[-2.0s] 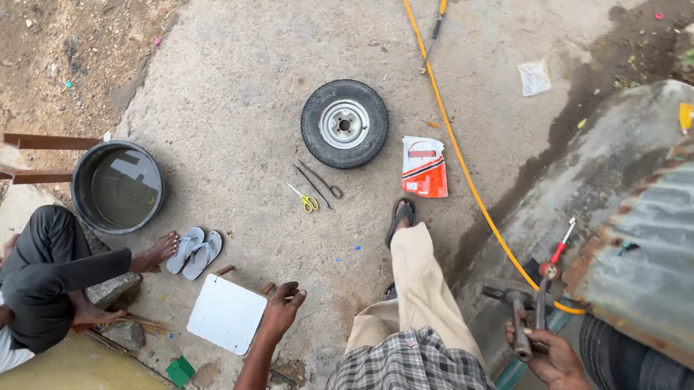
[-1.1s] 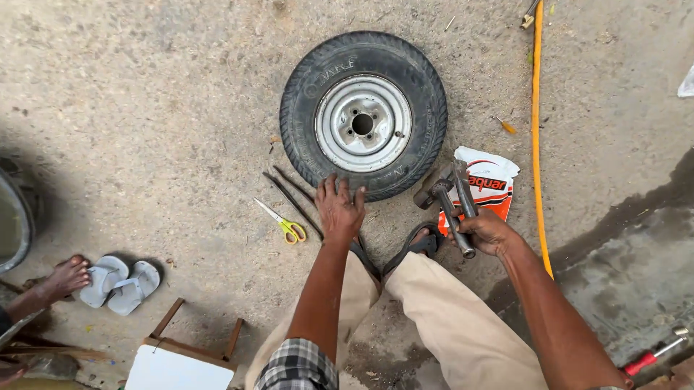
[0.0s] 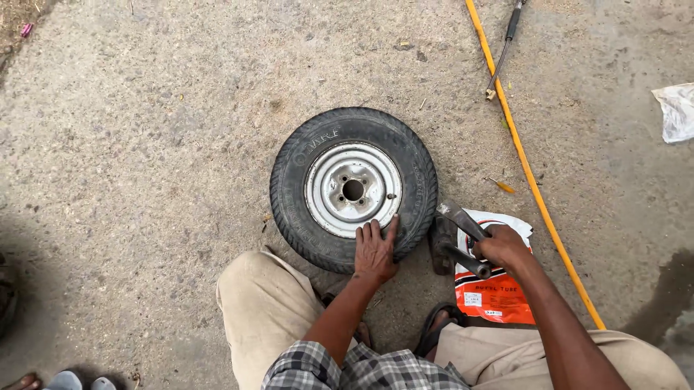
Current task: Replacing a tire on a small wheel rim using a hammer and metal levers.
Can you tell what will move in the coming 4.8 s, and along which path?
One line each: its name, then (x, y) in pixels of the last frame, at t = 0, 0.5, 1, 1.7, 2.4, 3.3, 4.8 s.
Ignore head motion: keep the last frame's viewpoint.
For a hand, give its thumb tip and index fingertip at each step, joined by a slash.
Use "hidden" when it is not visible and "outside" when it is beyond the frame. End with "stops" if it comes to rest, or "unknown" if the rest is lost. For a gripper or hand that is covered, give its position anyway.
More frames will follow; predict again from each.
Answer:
small wheel with black tire and silver rim: (352, 190) (333, 199) (327, 190) stops
rusty sledge hammer with steel handle: (453, 251) (455, 252) (444, 246) (449, 252) (552, 131) hidden (388, 235)
thick steel chisel: (466, 222) (456, 213) (387, 143) (382, 145) (403, 143) (406, 149) (394, 153)
left hand: (401, 267)/(393, 212) (367, 240)/(368, 201) (406, 150)/(397, 133) (406, 143)/(395, 143) (416, 139)/(400, 146) (422, 142)/(405, 149) (411, 157)/(404, 150)
right hand: (476, 252)/(479, 246) (468, 239)/(476, 234) (473, 220)/(502, 212) (451, 253)/(441, 258) (573, 226)/(541, 185) unknown

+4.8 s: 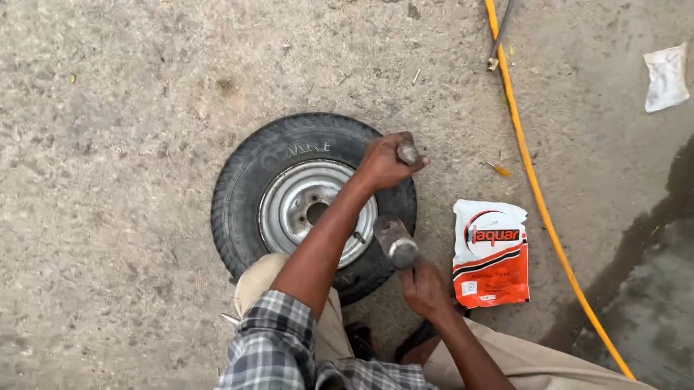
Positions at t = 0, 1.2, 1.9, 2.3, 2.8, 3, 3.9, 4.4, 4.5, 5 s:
rusty sledge hammer with steel handle: (400, 248) (353, 140) (353, 119) (390, 289) (353, 304) (373, 245) (399, 137) (475, 115) (467, 115) (481, 141)
thick steel chisel: (404, 155) (237, 216) (231, 201) (237, 208) (233, 205) (238, 213) (234, 221) (234, 221) (233, 221) (251, 209)
left hand: (428, 162)/(414, 150) (276, 182)/(253, 187) (271, 173)/(249, 172) (275, 174)/(250, 174) (277, 175)/(253, 175) (275, 177)/(255, 179) (261, 170)/(243, 177) (269, 181)/(248, 192) (266, 181)/(248, 193) (275, 182)/(256, 190)
right hand: (409, 266)/(416, 269) (359, 154)/(371, 160) (352, 127)/(362, 144) (400, 291)/(403, 296) (379, 311)/(386, 302) (392, 256)/(402, 259) (405, 150)/(414, 164) (464, 133)/(478, 127) (459, 140)/(474, 128) (414, 232)/(412, 205)

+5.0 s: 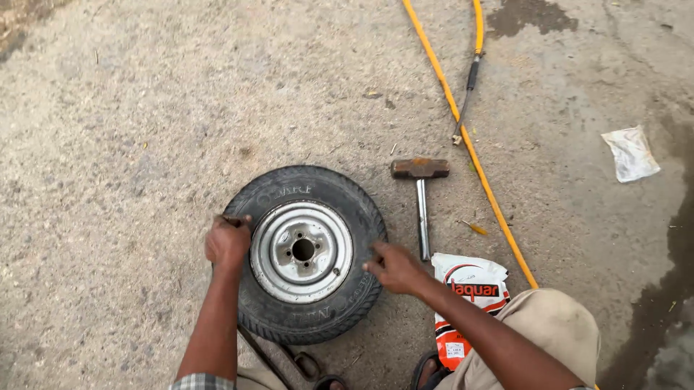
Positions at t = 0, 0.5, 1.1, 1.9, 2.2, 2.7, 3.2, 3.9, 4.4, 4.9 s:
small wheel with black tire and silver rim: (304, 252) (304, 252) (304, 252) (289, 231) (222, 211) (185, 224) (239, 226) (277, 276) (316, 257) (310, 227)
thick steel chisel: (226, 236) (406, 215) (429, 197) stops
left hand: (251, 218)/(236, 224) (370, 257)/(340, 230) (375, 311)/(348, 257) (346, 290)/(313, 213) (186, 257)/(174, 195) (127, 267)/(135, 229) (150, 261)/(124, 254) (149, 349)/(203, 332) (197, 335)/(201, 299) (299, 305)/(241, 272)
right hand: (364, 265)/(368, 244) (394, 232)/(399, 227) (398, 223)/(409, 210) (392, 209)/(372, 210) (370, 223)/(352, 209) (312, 285)/(312, 247) (298, 284)/(296, 190) (354, 193)/(349, 192) (409, 197)/(388, 186) (364, 264)/(375, 202)

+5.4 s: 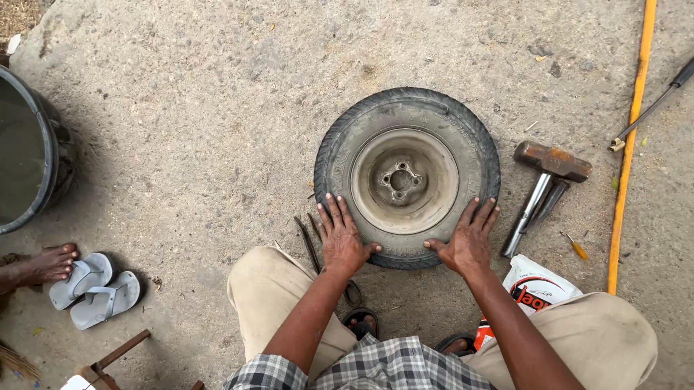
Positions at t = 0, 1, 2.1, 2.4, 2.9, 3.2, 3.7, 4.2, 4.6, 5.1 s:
left hand: (382, 248)/(337, 196) (373, 241)/(332, 192) (363, 244)/(328, 184) (364, 244)/(324, 185) (367, 238)/(324, 187) (367, 238)/(321, 187) (359, 204)/(317, 168) (358, 135)/(332, 123) (359, 137)/(335, 127) (356, 141)/(334, 126)
right hand: (422, 243)/(477, 199) (420, 244)/(473, 203) (424, 250)/(477, 200) (426, 250)/(480, 202) (426, 245)/(477, 205) (425, 246)/(474, 204) (421, 244)/(470, 200) (452, 137)/(488, 116) (441, 128)/(467, 109) (441, 128)/(464, 109)

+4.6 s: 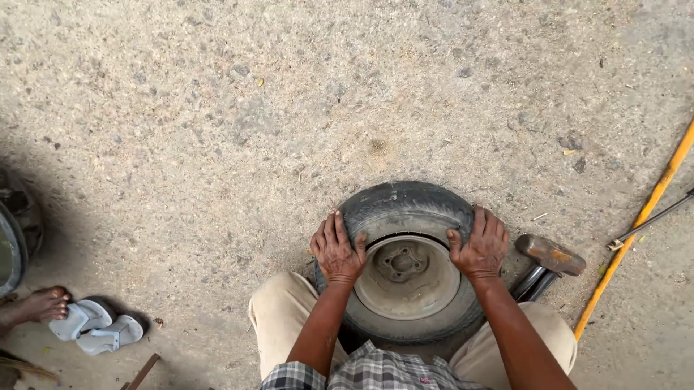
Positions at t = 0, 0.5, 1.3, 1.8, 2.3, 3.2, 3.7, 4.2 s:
small wheel with black tire and silver rim: (404, 265) (401, 275) (408, 270) (409, 298) (388, 356) (358, 277) (404, 290) (418, 281)
left hand: (363, 233)/(337, 213) (360, 232)/(336, 212) (414, 362)/(426, 321) (426, 375)/(440, 326) (304, 325)/(326, 276) (273, 270)/(289, 254) (349, 265)/(310, 238) (351, 259)/(315, 239)
right hand: (449, 231)/(477, 207) (448, 227)/(475, 205) (476, 316)/(451, 288) (490, 340)/(464, 307) (450, 381)/(465, 331) (345, 301)/(350, 264) (399, 291)/(416, 266) (459, 291)/(510, 278)

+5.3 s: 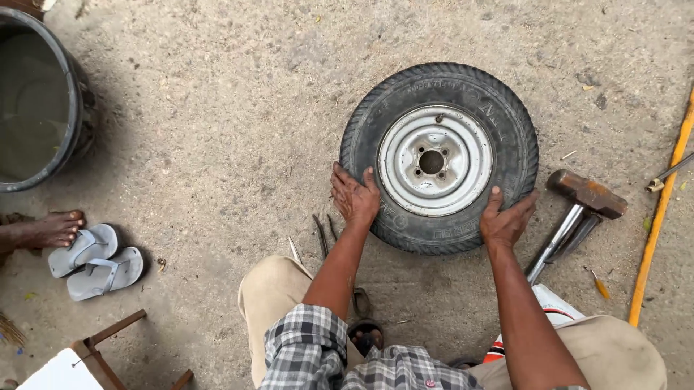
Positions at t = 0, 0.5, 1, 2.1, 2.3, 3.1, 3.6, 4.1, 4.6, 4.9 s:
tire lever with loop handle: (349, 271) (349, 271) (349, 271) (349, 271) (349, 271) (468, 278) (475, 290) (490, 285) (457, 274) (453, 270)
flat steel tire lever: (322, 237) (322, 237) (322, 237) (322, 237) (322, 237) (467, 255) (486, 266) (500, 269) (514, 267) (528, 261)
left hand: (371, 167)/(332, 162) (389, 198)/(331, 166) (391, 200)/(333, 168) (392, 193)/(334, 160) (392, 194)/(335, 161) (391, 191)/(334, 158) (450, 268)/(435, 239) (464, 305)/(452, 263) (429, 267)/(441, 276) (431, 266)/(438, 264)
right hand: (496, 186)/(543, 191) (447, 228)/(509, 191) (446, 228)/(504, 190) (339, 285)/(347, 254) (326, 283)/(348, 253) (462, 295)/(463, 260) (462, 278)/(463, 256) (471, 279)/(470, 258) (484, 277)/(488, 253) (498, 273)/(495, 260)

